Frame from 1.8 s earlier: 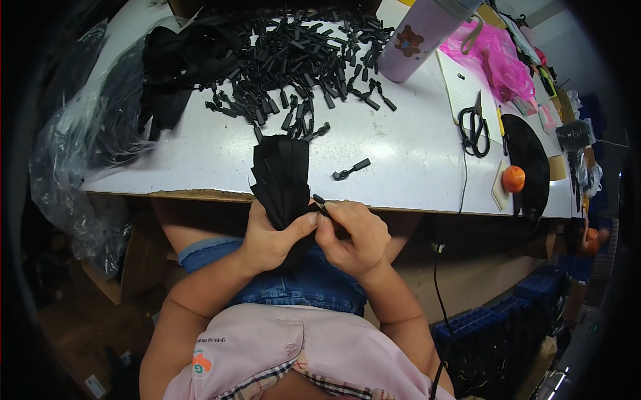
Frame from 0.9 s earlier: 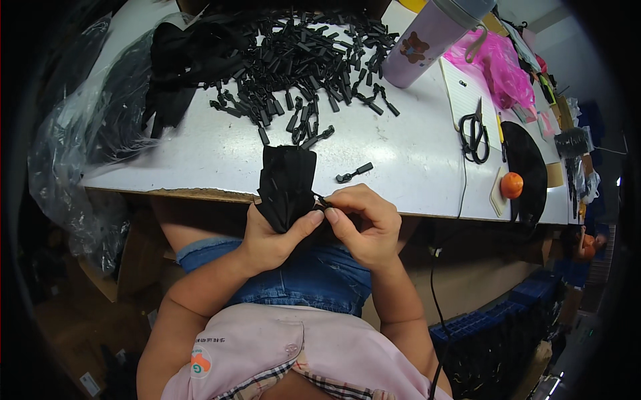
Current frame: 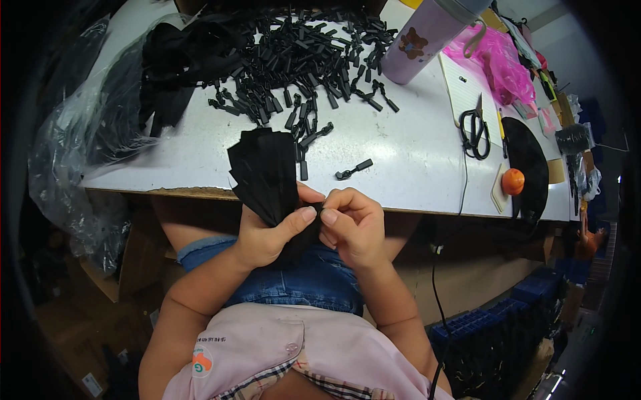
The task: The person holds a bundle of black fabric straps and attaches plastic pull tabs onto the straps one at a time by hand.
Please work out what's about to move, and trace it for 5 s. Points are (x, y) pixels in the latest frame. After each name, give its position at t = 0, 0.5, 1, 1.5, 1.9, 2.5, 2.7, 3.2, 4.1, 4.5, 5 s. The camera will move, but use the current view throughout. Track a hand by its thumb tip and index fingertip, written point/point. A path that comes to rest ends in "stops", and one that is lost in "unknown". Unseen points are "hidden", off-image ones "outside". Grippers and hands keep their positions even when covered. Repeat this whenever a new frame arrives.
bundle of black fabric straps: (268, 182) (275, 186) (284, 185) (287, 176) (286, 181) (304, 190) (301, 189) (286, 179) (295, 191) (270, 201) (269, 187)
left hand: (310, 213)/(315, 198) (311, 212)/(317, 198) (310, 213)/(314, 205) (304, 200)/(307, 194) (314, 223)/(314, 208) (315, 219)/(315, 224) (313, 213)/(315, 221) (304, 196)/(312, 214) (319, 238)/(320, 222) (314, 231)/(315, 217) (304, 212)/(308, 202)
right hand: (328, 211)/(328, 209) (322, 215)/(322, 213) (323, 219)/(330, 212) (307, 215)/(314, 189) (322, 218)/(321, 202) (322, 213)/(329, 190) (328, 207)/(328, 189) (343, 255)/(341, 254) (322, 226)/(330, 219) (326, 229)/(321, 225) (331, 193)/(333, 184)

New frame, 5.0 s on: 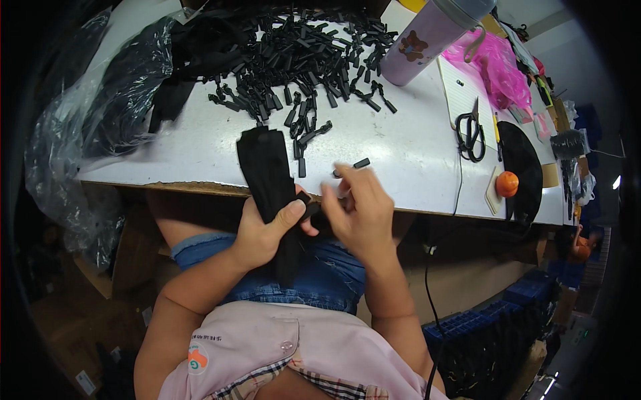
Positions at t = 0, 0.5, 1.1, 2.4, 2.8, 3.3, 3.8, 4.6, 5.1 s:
bundle of black fabric straps: (269, 182) (282, 184) (280, 183) (282, 185) (281, 180) (288, 175) (264, 207) (281, 173) (288, 174)
black plastic pull tab: (355, 166) (318, 189) (318, 189) hidden hidden hidden hidden hidden hidden
black plastic pull tab: (317, 132) (317, 132) (317, 132) (317, 132) (317, 132) (317, 132) (317, 132) (314, 175) (317, 181)
left hand: (304, 208)/(308, 198) (317, 208)/(314, 199) (310, 210)/(311, 198) (312, 210)/(317, 196) (311, 205)/(312, 201) (302, 214)/(302, 199) (301, 213)/(302, 201) (310, 194)/(311, 185) (312, 203)/(314, 193)
right hand: (331, 191)/(334, 182) (334, 202)/(337, 191) (326, 207)/(328, 201) (324, 212)/(322, 212) (319, 213)/(324, 207) (309, 201)/(309, 188) (311, 203)/(307, 203) (326, 187)/(328, 178) (328, 200)/(328, 189)

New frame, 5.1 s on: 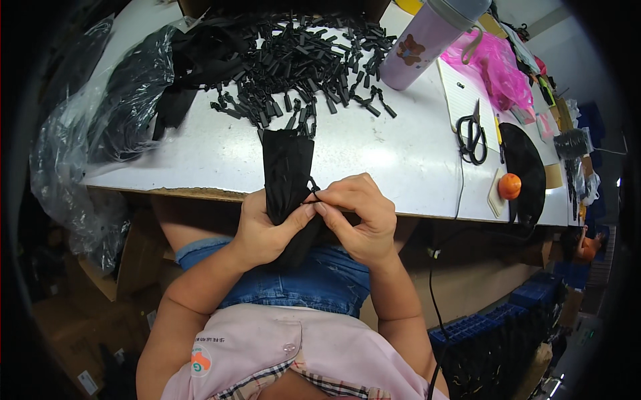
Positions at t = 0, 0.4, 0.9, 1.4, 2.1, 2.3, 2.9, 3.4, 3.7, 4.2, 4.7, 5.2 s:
bundle of black fabric straps: (286, 180) (261, 186) (262, 179) (272, 182) (272, 182) (275, 173) (260, 181) (266, 165) (273, 163) (272, 173) (265, 172) (280, 175)
left hand: (311, 208)/(312, 199) (303, 204)/(303, 186) (301, 207)/(304, 191) (306, 206)/(311, 192) (298, 200)/(301, 199) (297, 202)/(299, 198) (298, 202)/(302, 194) (293, 191)/(300, 184) (294, 190)/(299, 182) (299, 195)/(300, 186) (301, 197)/(303, 185) (303, 201)/(306, 178)
right hand: (326, 205)/(325, 194) (316, 207)/(322, 196) (318, 207)/(322, 204) (320, 207)/(320, 205) (306, 228)/(309, 218) (304, 220)/(311, 209) (312, 208)/(306, 203) (318, 152)/(313, 138) (327, 143)/(323, 134) (315, 192)/(320, 173) (316, 197)/(313, 182) (315, 200)/(314, 188)

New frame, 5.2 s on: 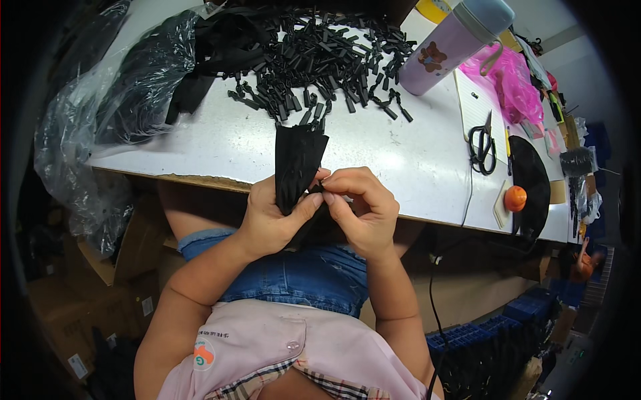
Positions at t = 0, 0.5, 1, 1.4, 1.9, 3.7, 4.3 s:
bundle of black fabric straps: (296, 170) (272, 171) (299, 166) (293, 166) (296, 172) (243, 159) (267, 163)
left hand: (318, 198)/(322, 175) (314, 193)/(317, 174) (321, 198)/(333, 185) (317, 195)/(327, 180) (320, 199)/(328, 186) (271, 181)/(283, 177) (289, 183)/(294, 177)
right hand: (330, 197)/(331, 185) (325, 196)/(329, 188) (333, 200)/(335, 200) (328, 201)/(328, 198) (331, 203)/(327, 203) (303, 122)/(314, 96) (387, 156)/(388, 137)

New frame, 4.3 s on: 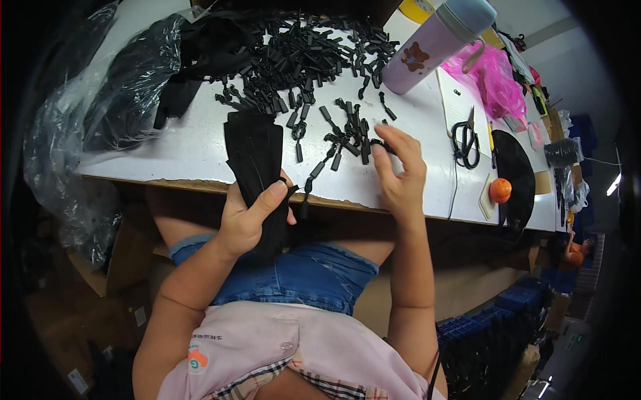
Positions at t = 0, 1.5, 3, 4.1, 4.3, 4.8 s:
bundle of black fabric straps: (257, 165) (274, 150) (295, 171) (279, 175) (287, 178) (288, 180)
black plastic pull tab: (381, 145) hidden (324, 186) (323, 198) hidden hidden
left hand: (279, 184)/(284, 178) (298, 169)/(297, 163) (316, 202)/(318, 195) (311, 200)/(315, 184) (315, 205)/(322, 192) (312, 201)/(321, 188)
right hand: (373, 154)/(373, 135) (321, 190)/(319, 177) (337, 197)/(337, 189) (326, 203)/(329, 198) (330, 207)/(330, 205) (321, 207)/(322, 206)

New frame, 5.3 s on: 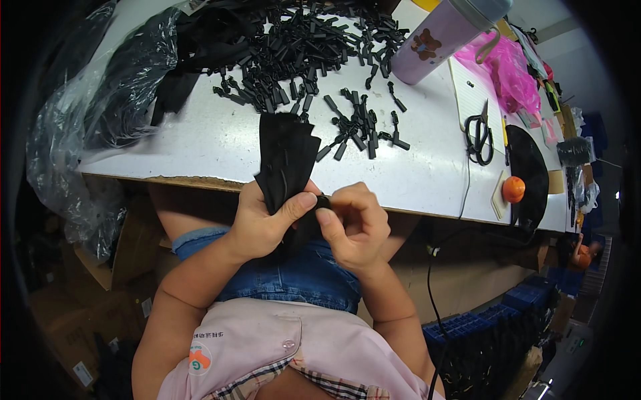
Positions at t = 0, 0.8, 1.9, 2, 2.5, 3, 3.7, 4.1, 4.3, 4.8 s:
bundle of black fabric straps: (285, 168) (286, 168) (274, 157) (281, 156) (282, 153) (278, 157) (287, 168) (286, 162) (271, 147) (288, 161)
black plastic pull tab: (342, 148) (342, 148) (337, 158) (316, 175) hidden hidden hidden hidden hidden hidden
left hand: (312, 200)/(317, 194) (309, 215)/(314, 194) (306, 182)/(306, 174) (311, 182)/(310, 174) (311, 181)/(312, 170) (313, 188)/(315, 173) (313, 196)/(321, 180) (313, 191)/(316, 187) (297, 173)/(303, 174) (313, 200)/(314, 188)
right hand: (323, 207)/(328, 201) (320, 205)/(323, 192) (345, 155)/(345, 148) (334, 176)/(333, 169) (328, 180)/(326, 171) (330, 195)/(332, 191) (326, 202)/(325, 200) (317, 208)/(324, 203) (300, 230)/(306, 218) (326, 195)/(326, 188)

